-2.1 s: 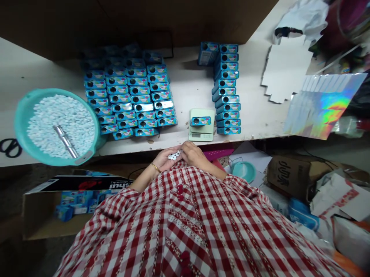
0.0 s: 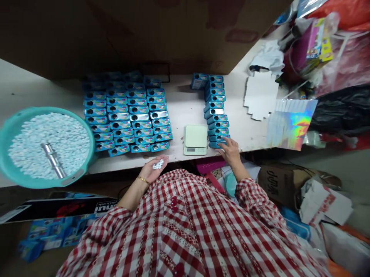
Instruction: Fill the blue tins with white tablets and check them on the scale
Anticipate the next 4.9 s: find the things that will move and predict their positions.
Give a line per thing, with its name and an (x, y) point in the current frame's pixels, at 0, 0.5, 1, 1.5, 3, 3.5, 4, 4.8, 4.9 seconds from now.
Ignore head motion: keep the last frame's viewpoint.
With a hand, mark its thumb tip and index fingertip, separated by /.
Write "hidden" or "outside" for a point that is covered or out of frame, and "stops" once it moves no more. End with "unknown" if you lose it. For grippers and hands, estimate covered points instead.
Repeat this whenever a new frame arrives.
blue tin: (218, 145) (198, 144) (198, 141) (198, 141) (124, 148) (148, 145) (190, 139) (196, 137) (197, 138)
handful of white tablets: (158, 165) (168, 161) (167, 168) (168, 167) hidden (146, 144) (161, 146) (170, 147) (167, 152)
left hand: (160, 161)/(164, 154) (169, 156)/(173, 152) (168, 159)/(174, 157) (170, 160)/(173, 159) (121, 140)/(130, 136) (145, 134)/(146, 134) (161, 138)/(165, 134) (169, 140)/(174, 136) (167, 145)/(172, 141)
right hand: (219, 149)/(219, 146) (203, 147)/(199, 147) (171, 170)/(167, 166) (173, 169)/(169, 164) (130, 161)/(118, 159) (152, 150)/(141, 147) (196, 142)/(193, 134) (199, 141)/(202, 134) (199, 141)/(202, 135)

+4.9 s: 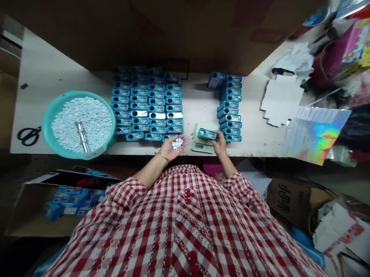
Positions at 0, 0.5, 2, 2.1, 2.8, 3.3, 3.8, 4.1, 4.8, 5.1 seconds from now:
handful of white tablets: (177, 143) (180, 158) (189, 141) (188, 143) (177, 159) (187, 145) (181, 156) (180, 157) (184, 155) (175, 157)
left hand: (178, 136)/(183, 134) (181, 152)/(186, 148) (191, 136)/(195, 133) (190, 139)/(194, 135) (180, 154)/(183, 151) (189, 141)/(194, 138) (183, 151)/(188, 147) (183, 154)/(188, 150) (188, 152)/(193, 146) (179, 155)/(183, 148)
right hand: (209, 138)/(213, 132) (189, 160)/(186, 152) (208, 135)/(204, 134) (206, 137)/(202, 135) (182, 159)/(178, 157) (208, 136)/(204, 134) (216, 140)/(211, 137) (214, 149)/(210, 145) (210, 139)/(207, 136) (221, 143)/(219, 141)

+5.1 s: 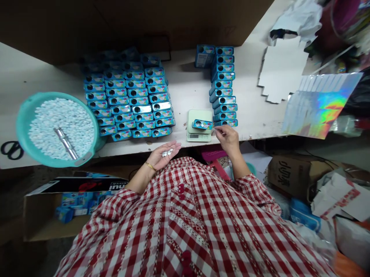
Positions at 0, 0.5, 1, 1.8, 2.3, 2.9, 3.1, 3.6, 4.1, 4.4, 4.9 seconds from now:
blue tin: (202, 125) (202, 125) (200, 125) (181, 71) (172, 66) stops
blue tin: (205, 55) (205, 55) (205, 55) (205, 55) (203, 55) (198, 121) (201, 120) stops
handful of white tablets: (168, 152) (164, 155) (164, 154) (157, 148) (152, 152) (169, 142) (171, 148) (168, 153) (170, 149) (171, 149) (171, 145)
left hand: (171, 149)/(176, 141) (167, 151)/(171, 143) (168, 149)/(172, 142) (159, 139)/(159, 142) (153, 144)/(153, 146) (172, 137)/(174, 134) (174, 143)/(175, 137) (173, 150)/(176, 142) (175, 145)/(179, 135) (174, 145)/(178, 137) (170, 138)/(175, 138)
right hand: (215, 131)/(213, 129) (210, 133)/(206, 128) (205, 126)/(201, 124) (184, 75)/(181, 67) (206, 52)/(203, 44) (199, 125)/(196, 115) (177, 145)/(173, 137) (173, 151)/(169, 147) (175, 146)/(172, 144) (176, 147)/(172, 144) (210, 127)/(214, 115)

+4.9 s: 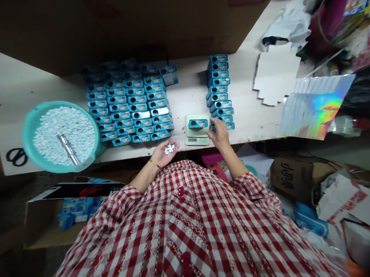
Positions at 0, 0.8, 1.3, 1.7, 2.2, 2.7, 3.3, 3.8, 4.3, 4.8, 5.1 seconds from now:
blue tin: (198, 124) (199, 124) (181, 131) (185, 131) (186, 130) (199, 125) stops
handful of white tablets: (169, 149) (168, 147) (174, 132) (175, 134) (176, 132) (171, 137) (173, 159) (170, 161) (173, 150) (174, 152) (169, 159)
left hand: (168, 142)/(173, 141) (166, 140)/(172, 137) (172, 123)/(179, 120) (173, 124)/(178, 122) (174, 125)/(179, 123) (172, 130)/(175, 127) (178, 156)/(179, 152) (175, 159)/(179, 150) (176, 149)/(179, 141) (175, 148)/(179, 144) (173, 153)/(175, 152)
right hand: (207, 130)/(210, 119) (202, 127)/(203, 119) (189, 133)/(184, 126) (192, 132)/(187, 125) (194, 134)/(187, 125) (201, 127)/(203, 121) (178, 158)/(172, 154) (177, 159)/(175, 158) (195, 129)/(192, 127) (188, 137)/(184, 136) (174, 168)/(170, 167)

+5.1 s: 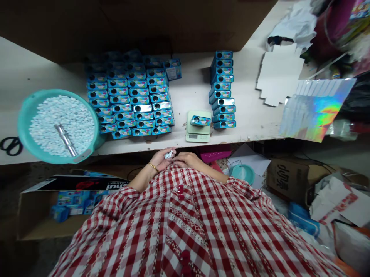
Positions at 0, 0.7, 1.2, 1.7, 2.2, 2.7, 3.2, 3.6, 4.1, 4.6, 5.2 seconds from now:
blue tin: (201, 121) (199, 121) (183, 88) (174, 76) stops
blue tin: (227, 125) (227, 125) (227, 125) (227, 125) (218, 129) (200, 122) (200, 122) (200, 122) (195, 121) (188, 125) (200, 121)
handful of white tablets: (169, 155) (164, 151) (152, 147) (151, 146) (164, 147) (170, 147) (167, 155) (170, 152) (176, 134) (182, 125) (174, 130)
left hand: (173, 149)/(175, 148) (167, 145)/(169, 143) (155, 141)/(156, 139) (155, 141)/(156, 138) (167, 141)/(170, 139) (170, 142)/(174, 140) (170, 147)/(175, 145) (171, 146)/(176, 144) (173, 126)/(181, 124) (179, 118)/(185, 115) (173, 122)/(178, 120)
right hand: (174, 164)/(170, 162) (199, 124)/(196, 119) (186, 95)/(184, 86) (225, 117)/(224, 112) (221, 131)/(218, 130) (180, 144)/(177, 137) (171, 158)/(167, 155) (207, 134)/(209, 127) (198, 125)/(197, 116) (195, 129)/(186, 118) (201, 125)/(204, 118)

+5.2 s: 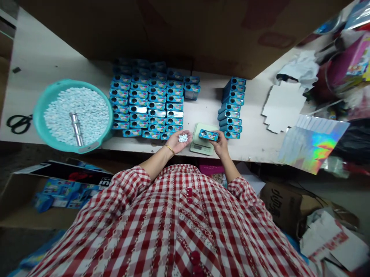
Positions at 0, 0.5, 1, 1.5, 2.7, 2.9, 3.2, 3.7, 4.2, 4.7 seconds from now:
blue tin: (209, 135) (209, 137) (209, 137) (209, 137) (209, 137) (209, 137) (209, 137) (204, 135) (202, 138) (195, 101)
handful of white tablets: (183, 138) (176, 148) (178, 151) (188, 153) (181, 162) (178, 164) (179, 162) (182, 142) (187, 140) (171, 146)
left hand: (184, 131)/(189, 131) (177, 142)/(182, 139) (179, 150)/(183, 142) (193, 152)/(198, 145) (184, 160)/(189, 152) (182, 164)/(187, 156) (181, 162)/(185, 156) (185, 136)/(187, 134) (188, 132)/(192, 132) (175, 140)/(176, 137)
right hand: (210, 139)/(213, 133) (222, 146)/(226, 138) (229, 144)/(229, 140) (192, 152)/(188, 148) (185, 161)/(182, 158) (180, 164)/(178, 161) (191, 156)/(189, 151) (205, 139)/(207, 132) (206, 143)/(205, 134) (198, 103)/(197, 96)

